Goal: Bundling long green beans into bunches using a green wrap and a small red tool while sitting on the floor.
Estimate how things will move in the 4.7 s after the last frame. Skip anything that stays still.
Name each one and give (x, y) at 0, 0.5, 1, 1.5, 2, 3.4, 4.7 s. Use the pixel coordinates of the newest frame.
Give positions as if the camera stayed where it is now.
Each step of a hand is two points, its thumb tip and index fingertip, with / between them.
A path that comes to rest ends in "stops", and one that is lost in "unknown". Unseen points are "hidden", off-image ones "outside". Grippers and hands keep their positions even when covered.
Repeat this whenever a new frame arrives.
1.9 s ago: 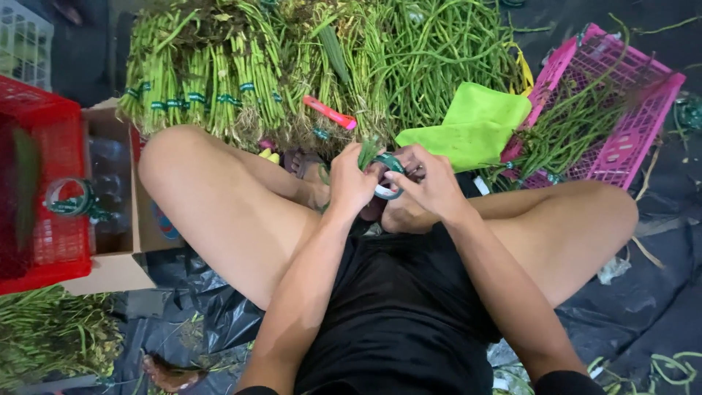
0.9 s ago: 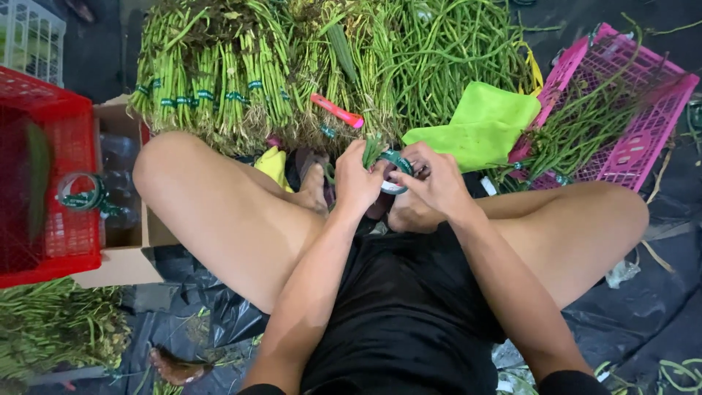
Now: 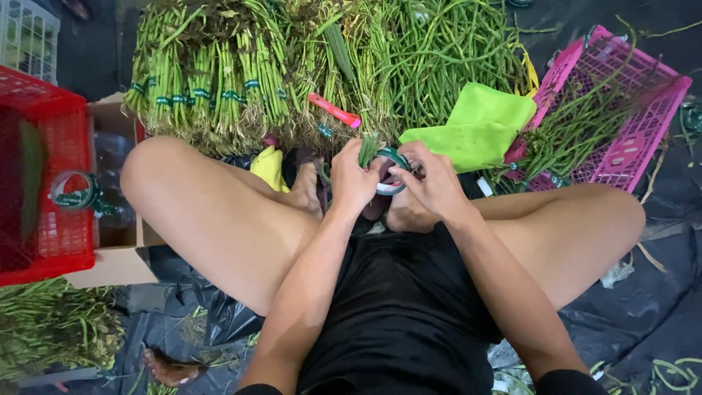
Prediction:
bunch of long green beans: (367, 153) (369, 152) (367, 151) (373, 155) (370, 150) (384, 149) (373, 154)
left hand: (383, 162)/(379, 149) (384, 160)/(379, 150) (380, 159)/(377, 149) (379, 165)/(377, 158) (384, 157)/(378, 156) (399, 157)/(395, 163) (386, 160)/(376, 165)
right hand: (395, 172)/(397, 155) (398, 170)/(409, 167) (391, 177)/(400, 155) (399, 172)/(393, 167) (401, 159)/(400, 159) (411, 156)/(424, 125) (428, 157)/(431, 175)

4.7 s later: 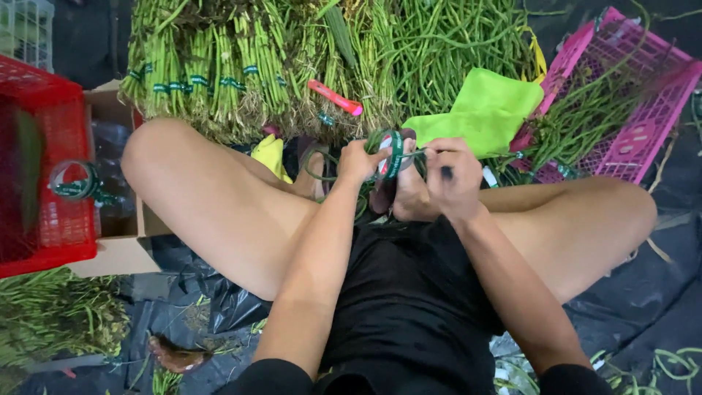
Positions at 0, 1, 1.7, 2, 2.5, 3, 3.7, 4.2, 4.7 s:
bunch of long green beans: (373, 143) (414, 148) (416, 143) (417, 153) (425, 149) (400, 128) (410, 142) (406, 152) (409, 158)
roll of green printed tape: (391, 155) (421, 172) (419, 181) (418, 185) (436, 134) (413, 161) (413, 175) (417, 169) (420, 173)
left hand: (387, 149)/(376, 154) (423, 157)/(419, 128) (411, 163)/(410, 129) (418, 162)/(418, 134) (429, 160)/(417, 156) (401, 136)/(403, 127) (402, 140)/(416, 133) (409, 151)/(421, 149) (413, 163)/(420, 162)
right hand: (429, 146)/(433, 164) (415, 145)/(427, 160) (409, 148)/(416, 158) (421, 136)/(421, 156) (449, 117)/(440, 135) (427, 133)/(422, 140) (426, 149)/(427, 141) (426, 143)/(426, 139) (427, 150)/(433, 134)

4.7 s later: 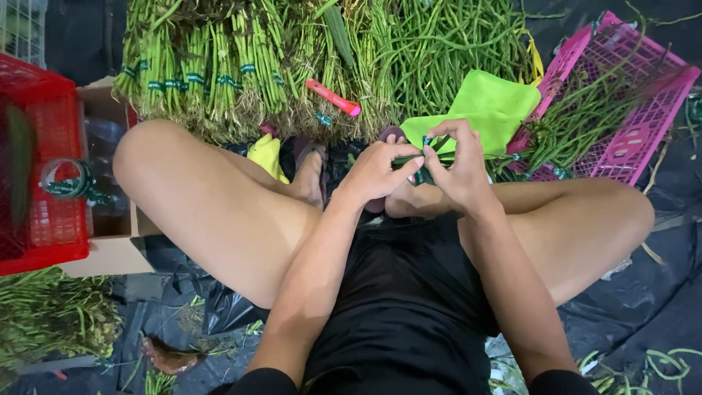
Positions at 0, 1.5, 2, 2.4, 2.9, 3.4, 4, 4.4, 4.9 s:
bunch of long green beans: (410, 158) (399, 151) (400, 148) (400, 148) (400, 146) (392, 133) (382, 128) (392, 130) (395, 133)
roll of green printed tape: (421, 173) (414, 167) (408, 181) (420, 169) (404, 171) (394, 163) (393, 143) (402, 149) (404, 144)
left hand: (415, 163)/(421, 162) (409, 153)/(399, 164) (412, 154)/(403, 150) (410, 158)/(413, 145) (408, 154)/(412, 143) (399, 137)/(402, 131) (398, 120)/(403, 124) stops
right hand: (428, 150)/(435, 135) (422, 152)/(417, 147) (415, 148)/(415, 139) (423, 139)/(417, 139) (424, 137)/(413, 129) (426, 139)/(442, 118) (402, 154)/(440, 111) (407, 146)/(431, 117) (410, 148)/(420, 135)

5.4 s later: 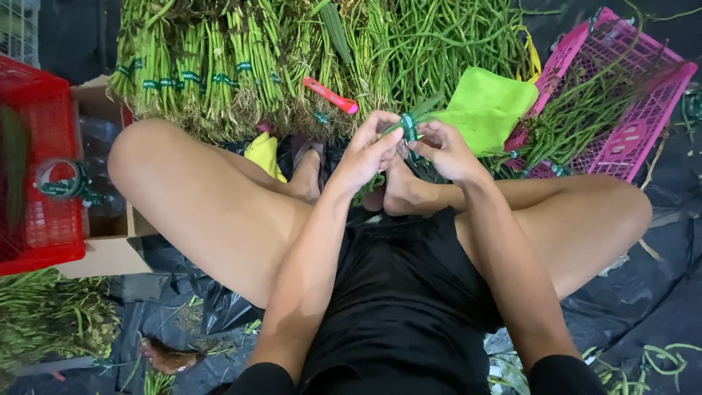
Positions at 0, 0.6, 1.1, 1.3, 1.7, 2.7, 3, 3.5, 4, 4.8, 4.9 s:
bunch of long green beans: (395, 129) (394, 132) (407, 169) (404, 174) (390, 185) (369, 115) (330, 101) (343, 119) (337, 133) (320, 130) (320, 129)
roll of green printed tape: (410, 140) (406, 158) (416, 129) (421, 124) (429, 120) (426, 127) (389, 133) (378, 147) (337, 132) (329, 122) (334, 120)
red utility knife: (330, 94) (330, 94) (330, 94) (330, 94) (330, 94) (330, 94) (330, 94) (330, 94) (330, 94) (332, 109) (331, 109)
left hand: (399, 130)/(402, 120) (393, 127)/(395, 131) (409, 166)/(411, 171) (410, 175)/(409, 181) (405, 178)/(400, 179) (378, 114)/(377, 121) (338, 96)/(340, 104) (360, 123)/(345, 125) (351, 136)/(338, 133) (332, 129)/(326, 132) (333, 129)/(327, 132)
right hand: (405, 145)/(409, 131) (407, 149)/(403, 144) (446, 125)/(419, 121) (447, 122)/(422, 122) (452, 118)/(458, 114) (462, 98)/(438, 120) (417, 120)/(395, 133) (370, 115)/(365, 138) (335, 104)/(339, 112) (344, 133)/(346, 115) (344, 131)/(347, 116)

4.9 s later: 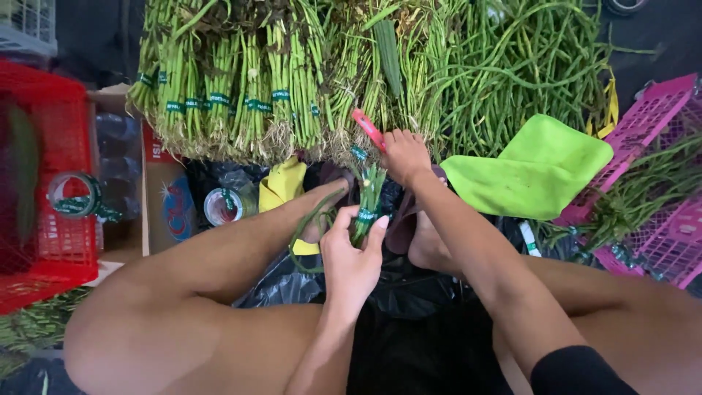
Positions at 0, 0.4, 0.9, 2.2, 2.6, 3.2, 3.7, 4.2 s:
bunch of long green beans: (365, 215) (388, 219) (425, 231) (423, 220) (417, 218) (389, 200) (384, 194) (410, 215)
roll of green printed tape: (384, 207) (411, 207) hidden (436, 236) (440, 231) (436, 221) (447, 223) (422, 213)
red utility knife: (372, 132) (416, 136) (484, 171) (464, 186) (478, 180) (463, 181) (468, 179) (443, 194)
left hand: (382, 221)/(373, 218) (408, 223)/(396, 219) (441, 238)/(427, 228) (440, 231)/(429, 221) (433, 223)/(423, 214) (412, 205)/(400, 193) (404, 200)/(400, 188) (433, 225)/(415, 203)
right hand: (384, 158)/(390, 141) (426, 155)/(427, 153) (492, 184)/(492, 202) (454, 201)/(442, 213) (454, 203)/(458, 211) (446, 202)/(440, 207) (454, 204)/(455, 204) (436, 208)/(443, 204)

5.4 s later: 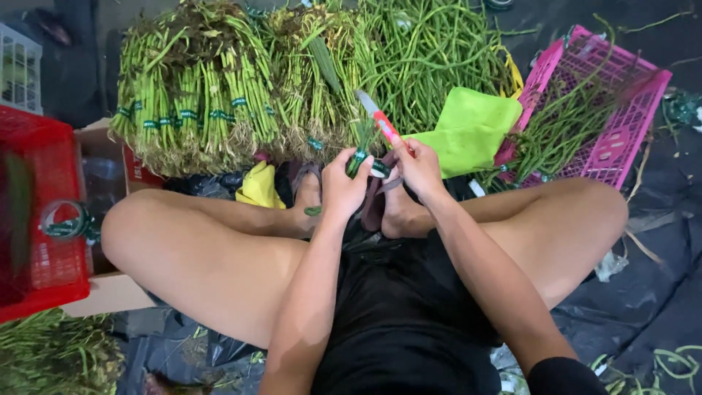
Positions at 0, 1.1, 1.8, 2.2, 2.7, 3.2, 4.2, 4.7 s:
bunch of long green beans: (356, 160) (355, 157) (344, 151) (339, 149) (326, 143) (323, 143) (308, 138) (321, 143)
roll of green printed tape: (380, 168) (373, 169) (372, 162) (373, 156) (373, 156) (369, 150) (383, 150) (388, 162)
red utility knife: (389, 132) (385, 170) (383, 163) (384, 160) (386, 166) (384, 173) (382, 168) (388, 164)
left hand: (368, 157)/(361, 153) (370, 157)/(364, 150) (357, 149)/(347, 143) (350, 144)/(341, 140) (335, 141)/(339, 138) (333, 138)/(330, 137) (323, 138)/(319, 134) (333, 141)/(329, 138)
right hand: (392, 139)/(391, 159) (375, 154)/(378, 164) (379, 154)/(381, 160) (377, 154)/(382, 164) (376, 160)/(383, 168) (376, 171)/(385, 178) (382, 165)/(383, 171) (383, 167)/(387, 170)

